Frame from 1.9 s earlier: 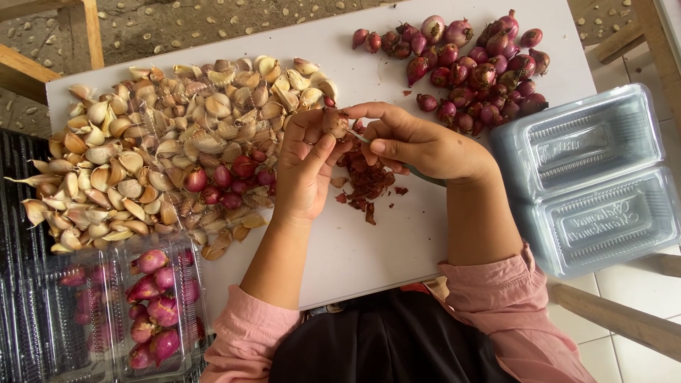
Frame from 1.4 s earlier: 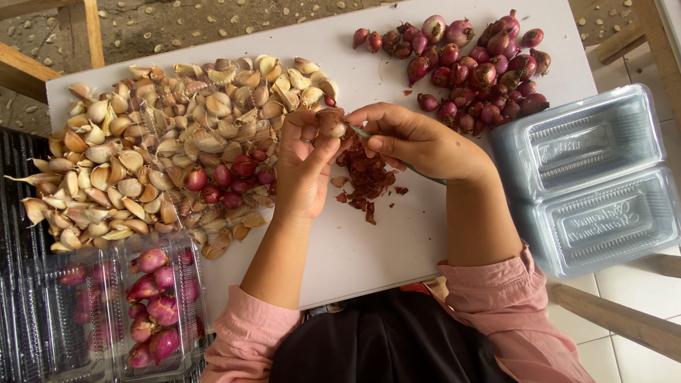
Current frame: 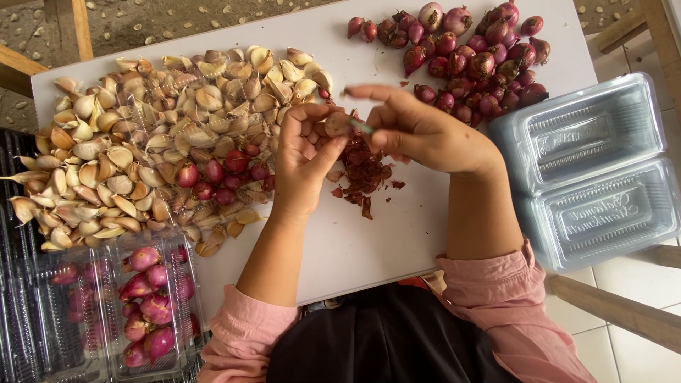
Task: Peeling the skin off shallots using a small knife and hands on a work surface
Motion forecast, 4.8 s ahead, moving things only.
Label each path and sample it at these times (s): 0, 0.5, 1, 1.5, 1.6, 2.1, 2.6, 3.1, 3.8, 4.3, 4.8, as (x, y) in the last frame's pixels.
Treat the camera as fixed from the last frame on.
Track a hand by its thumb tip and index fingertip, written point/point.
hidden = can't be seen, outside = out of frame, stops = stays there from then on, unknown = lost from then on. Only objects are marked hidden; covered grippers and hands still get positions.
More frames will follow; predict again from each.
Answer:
small green-handled knife: (367, 130) (364, 140) (361, 138) (364, 143) (365, 139) (396, 145) (393, 151) (406, 149) (363, 131) (389, 144) (391, 143)
right hand: (377, 138)/(351, 95) (372, 143)/(347, 116) (371, 145)/(347, 120) (371, 152)/(343, 110) (371, 147)/(345, 114) (375, 130)/(353, 112) (374, 138)/(347, 120) (382, 126)/(357, 105) (365, 133)/(346, 116) (367, 129)/(349, 113) (369, 127)/(353, 109)

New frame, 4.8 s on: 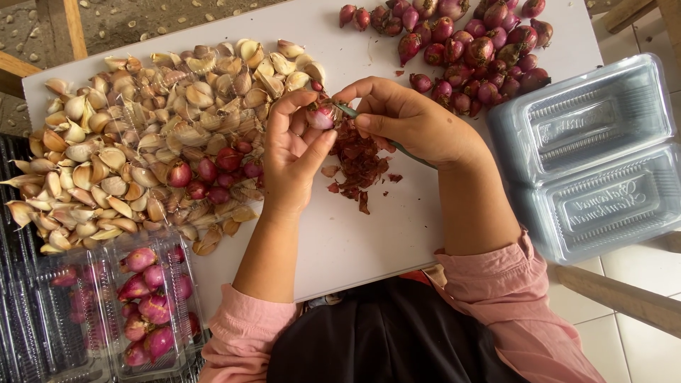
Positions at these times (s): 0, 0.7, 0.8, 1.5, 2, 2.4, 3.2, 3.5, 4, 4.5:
small green-handled knife: (383, 136) (397, 121) (394, 123) (358, 121) (358, 100) (366, 128) (367, 141) (363, 126) (363, 115) (358, 120)
left hand: (333, 129)/(311, 101) (324, 129)/(326, 92) (331, 131)/(330, 95) (331, 130)/(311, 103) (327, 126)/(313, 105) (310, 120)/(305, 98) (320, 122)/(314, 98) (331, 130)/(319, 105) (323, 127)/(325, 91) (326, 129)/(320, 87)
right hand: (360, 120)/(343, 102) (374, 95)/(360, 72) (373, 100)/(357, 76) (362, 127)/(339, 100) (365, 107)/(348, 84) (381, 129)/(354, 121) (373, 149)/(351, 127) (370, 134)/(345, 115) (372, 119)/(348, 104) (370, 126)/(341, 112)

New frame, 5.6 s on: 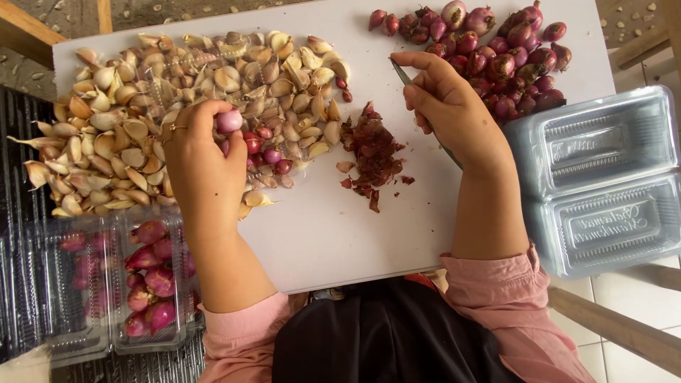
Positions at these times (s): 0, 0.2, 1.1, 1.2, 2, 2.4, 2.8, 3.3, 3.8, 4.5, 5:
small green-handled knife: (424, 113) (423, 115) (430, 123) (435, 123) (425, 40) (406, 57) (407, 144) (396, 141) stops
pale pink round shallot: (229, 121) (251, 137) (263, 173) stops
small red shallot: (390, 23) (390, 23) (390, 23) (390, 23) (389, 23) (371, 73) (346, 98) stops
left hand: (228, 136)/(227, 114) (254, 143)/(254, 134) (166, 167)/(166, 149) (205, 155)/(201, 143) (349, 123)/(368, 114) (347, 108)/(352, 87) (346, 109)/(342, 83) (342, 109)/(341, 86) (344, 107)/(343, 87) (347, 111)/(341, 88) (344, 110)/(336, 88)
right hand: (409, 91)/(395, 61) (409, 92)/(393, 61) (408, 100)/(394, 66) (404, 111)/(392, 97) (389, 18)/(397, 13) (370, 83)/(373, 75) (397, 122)/(383, 61) (382, 124)/(360, 92) (382, 123)/(360, 87) (381, 122)/(362, 90) (377, 128)/(358, 91)

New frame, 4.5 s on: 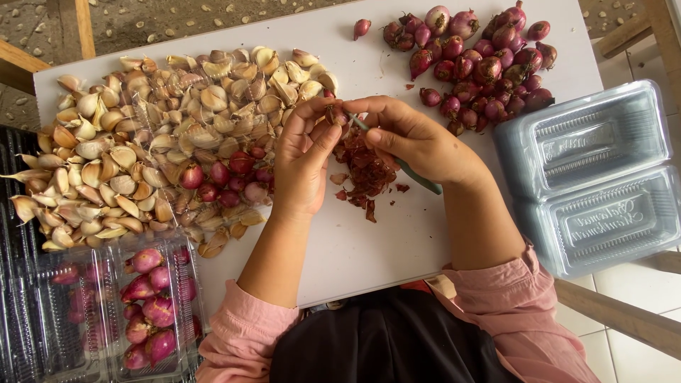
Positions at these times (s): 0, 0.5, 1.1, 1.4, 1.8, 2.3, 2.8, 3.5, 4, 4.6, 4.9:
small green-handled knife: (394, 155) (391, 158) (397, 150) (390, 156) (398, 144) (407, 134) (394, 154) (370, 144) (371, 132) (399, 149) (398, 149)
left hand: (336, 127)/(328, 104) (333, 126)/(323, 105) (332, 124)/(333, 96) (324, 120)/(325, 91) (322, 119)/(319, 88) (335, 128)/(328, 95) (340, 129)/(326, 105) (331, 123)/(328, 95) (339, 125)/(345, 104) (341, 128)/(342, 97) (341, 127)/(335, 100)
right hand: (371, 136)/(349, 106) (368, 142)/(346, 107) (375, 129)/(356, 101) (367, 141)/(349, 96) (379, 122)/(363, 93) (388, 105)/(376, 72) (371, 136)/(349, 105) (379, 150)/(356, 101) (382, 139)/(358, 113) (380, 134)/(360, 113) (379, 134)/(360, 110)

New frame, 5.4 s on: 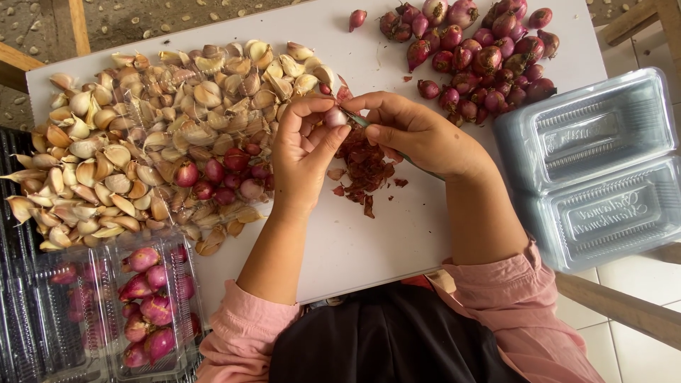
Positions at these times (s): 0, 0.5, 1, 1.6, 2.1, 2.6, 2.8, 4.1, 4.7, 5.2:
small green-handled knife: (392, 145) (392, 147) (393, 142) (392, 143) (366, 125) (403, 139) (419, 141) (389, 152) stops
small red shallot: (334, 118) (333, 117) (333, 113) (335, 118) (336, 119) (329, 111) (316, 112) (329, 124) stops
left hand: (347, 125)/(330, 105) (342, 124)/(333, 99) (341, 124)/(328, 98) (345, 125)/(335, 104) (346, 128)/(332, 105) (333, 122)/(325, 97) (304, 117)/(313, 94) (333, 125)/(328, 114) (327, 125)/(323, 122) (328, 126)/(323, 123)
right hand: (372, 131)/(351, 108) (371, 131)/(351, 109) (377, 125)/(356, 98) (375, 128)/(353, 104) (373, 132)/(352, 110) (385, 121)/(362, 96) (380, 126)/(362, 121) (365, 135)/(341, 113) (364, 146)/(343, 119) (364, 138)/(343, 121)

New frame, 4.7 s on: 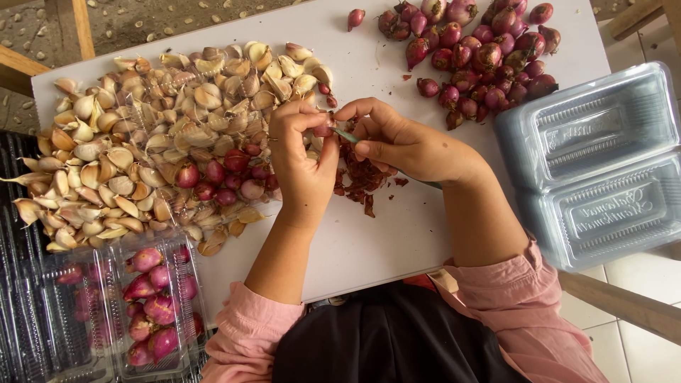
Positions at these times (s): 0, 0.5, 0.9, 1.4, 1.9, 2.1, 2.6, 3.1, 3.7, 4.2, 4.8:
small green-handled knife: (383, 156) (385, 152) (393, 143) (396, 121) (398, 127) (402, 134) (412, 125) (393, 102) (446, 32) (448, 42) (418, 164)
small red shallot: (321, 127) (322, 128) (333, 125) (256, 150) (262, 155) stops
left hand: (326, 126)/(321, 122) (326, 126)/(321, 124) (339, 129)/(333, 117) (267, 156)/(247, 140) (260, 176)/(247, 163) (255, 179)/(242, 171) (352, 131)/(357, 126) (363, 138)/(369, 124) (359, 140)/(370, 130) (357, 141)/(366, 129) (355, 133)/(336, 118)
right hand: (363, 146)/(341, 120) (362, 138)/(341, 122) (372, 122)/(353, 100) (368, 142)/(368, 129) (367, 138)/(365, 127) (367, 136)/(364, 126) (378, 121)/(373, 115) (385, 130)/(380, 111) (462, 67)/(468, 33) (434, 68)/(462, 43) (382, 125)/(361, 87)

